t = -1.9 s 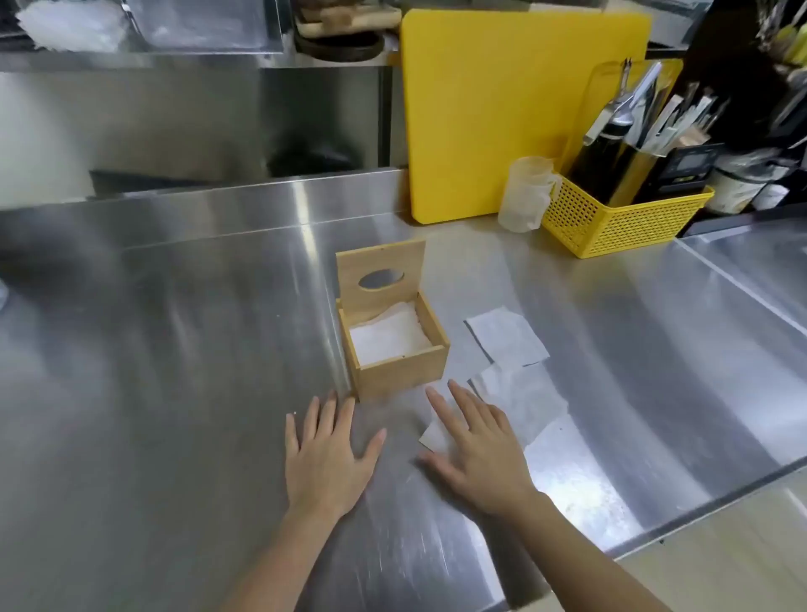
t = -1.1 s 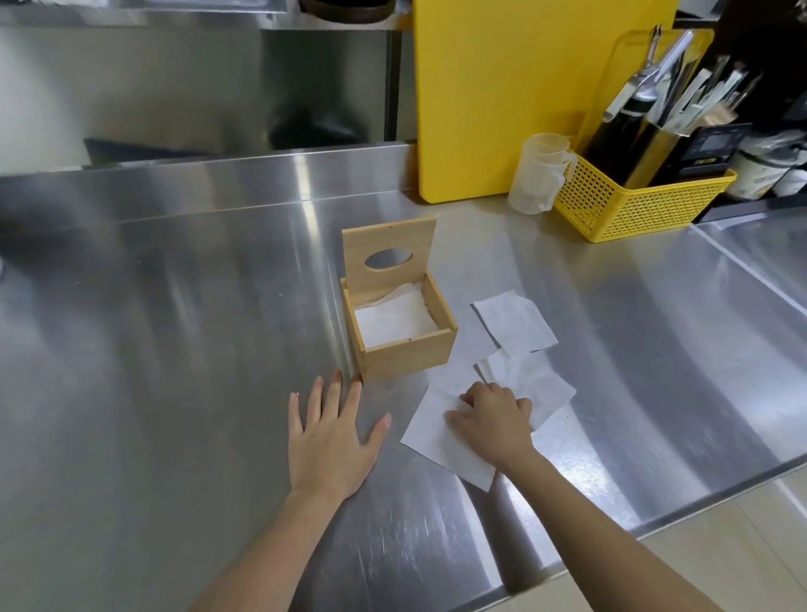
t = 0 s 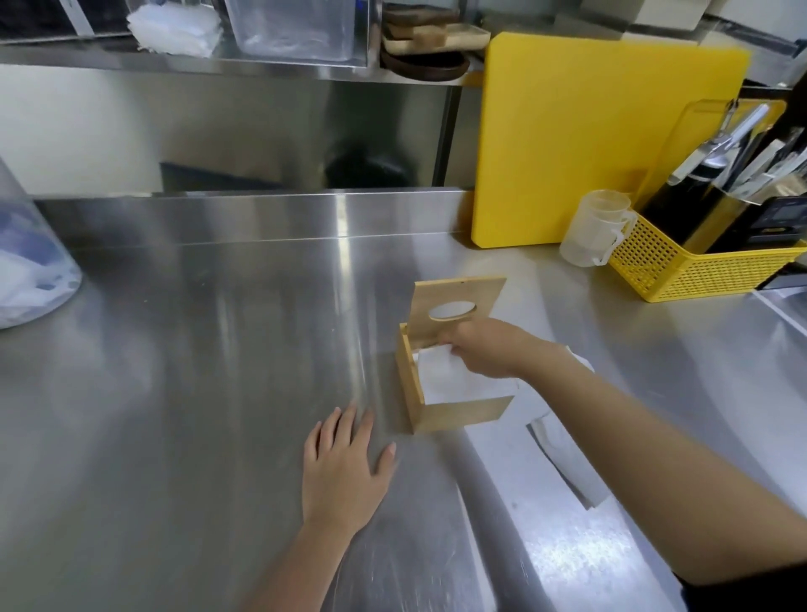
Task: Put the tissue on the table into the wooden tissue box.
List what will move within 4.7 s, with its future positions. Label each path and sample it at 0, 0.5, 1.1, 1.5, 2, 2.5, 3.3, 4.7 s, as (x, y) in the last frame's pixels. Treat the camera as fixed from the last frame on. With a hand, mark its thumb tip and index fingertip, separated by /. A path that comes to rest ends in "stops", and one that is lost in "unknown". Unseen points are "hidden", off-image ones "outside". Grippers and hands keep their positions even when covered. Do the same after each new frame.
white tissue: (459, 377) (442, 378) (452, 368) (452, 368) (452, 368) (452, 368) hidden hidden
white tissue: (567, 461) (567, 461) (567, 461) (584, 453) (554, 461) (548, 447) (442, 370) (460, 373)
white tissue: (580, 362) (580, 362) (580, 362) (580, 362) (580, 362) (580, 362) (580, 362) (540, 397)
left hand: (387, 450)/(368, 431) (387, 451)/(368, 429) (406, 443)/(374, 443) (456, 467)/(399, 462) (405, 447)/(381, 435) (381, 427)/(362, 420) (380, 428)/(364, 422) (423, 440)/(379, 412)
right hand: (459, 343)/(448, 348) (439, 360)/(427, 345) (536, 371)/(536, 359) (552, 446)/(554, 434) (566, 449)/(563, 422) (538, 433)/(539, 424) (451, 357)/(430, 344) (557, 434)/(563, 442)

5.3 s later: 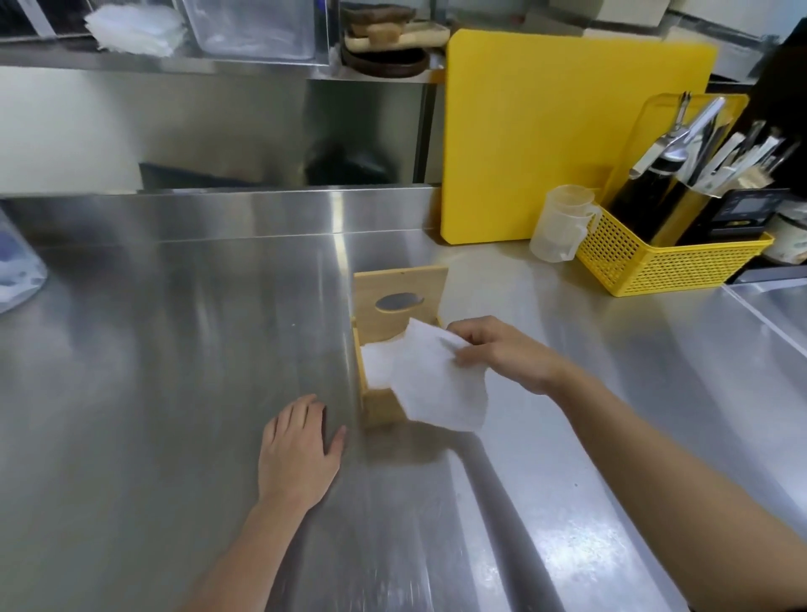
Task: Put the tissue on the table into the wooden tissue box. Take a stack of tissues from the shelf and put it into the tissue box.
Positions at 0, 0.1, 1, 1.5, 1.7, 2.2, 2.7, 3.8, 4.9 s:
white tissue: (440, 376) (419, 378) (391, 365) (388, 363) (402, 361) stops
stack of white tissues: (136, 29) (136, 29) (136, 29) (136, 29) (136, 29) (136, 29) (127, 23) (111, 70) (417, 232)
left hand: (340, 427)/(320, 419) (338, 429)/(319, 421) (337, 426)/(322, 422) (339, 427)/(326, 419) (318, 417)/(317, 395) (33, 14)/(47, 16) outside (25, 12)/(106, 46) (372, 224)/(376, 232)
right hand: (455, 361)/(451, 368) (433, 359)/(433, 368) (397, 344)/(390, 344) (393, 375)/(383, 353) (329, 343)/(323, 319) (103, 85)/(110, 59) (113, 6)/(156, 12) (119, 54)/(128, 51) (437, 206)/(439, 203)

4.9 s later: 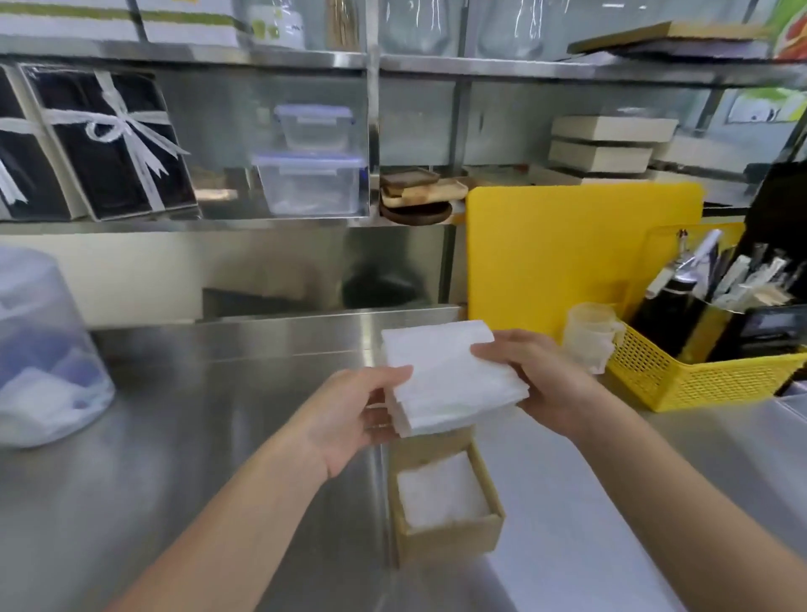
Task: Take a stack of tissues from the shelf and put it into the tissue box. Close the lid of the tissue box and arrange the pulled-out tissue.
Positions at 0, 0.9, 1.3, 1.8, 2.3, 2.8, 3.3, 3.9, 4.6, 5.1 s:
stack of white tissues: (451, 375) (446, 475) (438, 487) (451, 489) (439, 488) (445, 478) (445, 478) hidden hidden (440, 475)
left hand: (412, 371)/(415, 373) (408, 477)/(403, 488) (401, 486)/(404, 474) (442, 484)/(438, 469) (427, 508)/(426, 483) (389, 401)/(419, 445) (411, 491)/(392, 445) (435, 461)/(442, 438) (421, 460)/(430, 458) (440, 463)/(444, 454)
right hand: (468, 350)/(469, 342) (462, 449)/(477, 451) (465, 497)/(475, 474) (463, 492)/(447, 463) (464, 493)/(455, 480) (467, 390)/(454, 426) (476, 477)/(469, 435) (436, 471)/(438, 466) (433, 456)/(433, 454) (435, 470)/(437, 463)

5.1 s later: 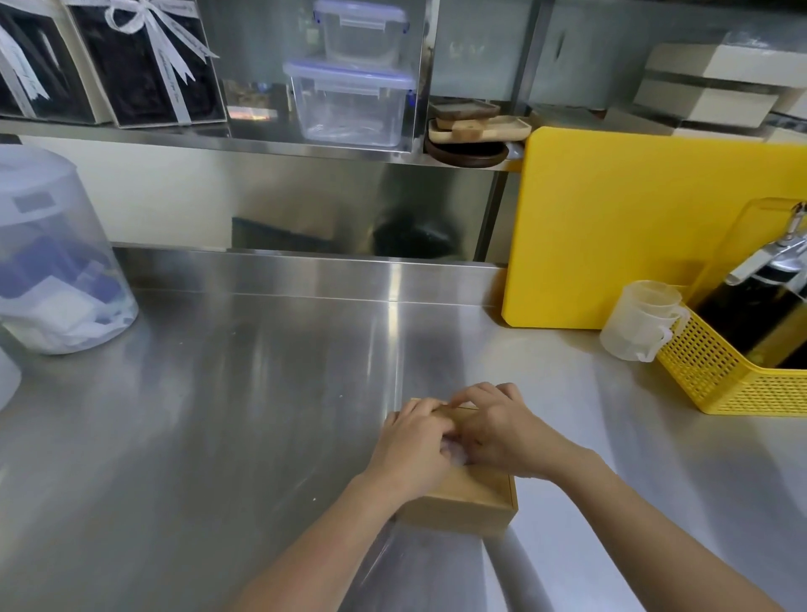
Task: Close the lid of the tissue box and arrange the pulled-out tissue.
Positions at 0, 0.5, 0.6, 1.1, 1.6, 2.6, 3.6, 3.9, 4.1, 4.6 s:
stack of white tissues: (454, 449) (457, 442) (459, 444) (466, 443) (457, 441) (470, 436) (463, 442) (466, 440) (473, 441) (461, 447)
left hand: (455, 434)/(461, 426) (455, 418)/(458, 430) (457, 415)/(458, 424) (467, 433)/(459, 421) (447, 429)/(447, 428) (461, 427)/(449, 411) (440, 421)/(442, 434) (465, 444)/(445, 431) (456, 434)/(446, 432) (427, 440)/(433, 445)
right hand: (449, 441)/(452, 433) (448, 443)/(449, 427) (456, 433)/(458, 432) (460, 414)/(463, 427) (460, 437)/(459, 432) (482, 414)/(463, 411) (477, 436)/(464, 436) (483, 438)/(470, 439) (480, 442)/(466, 440) (482, 448)/(471, 447)

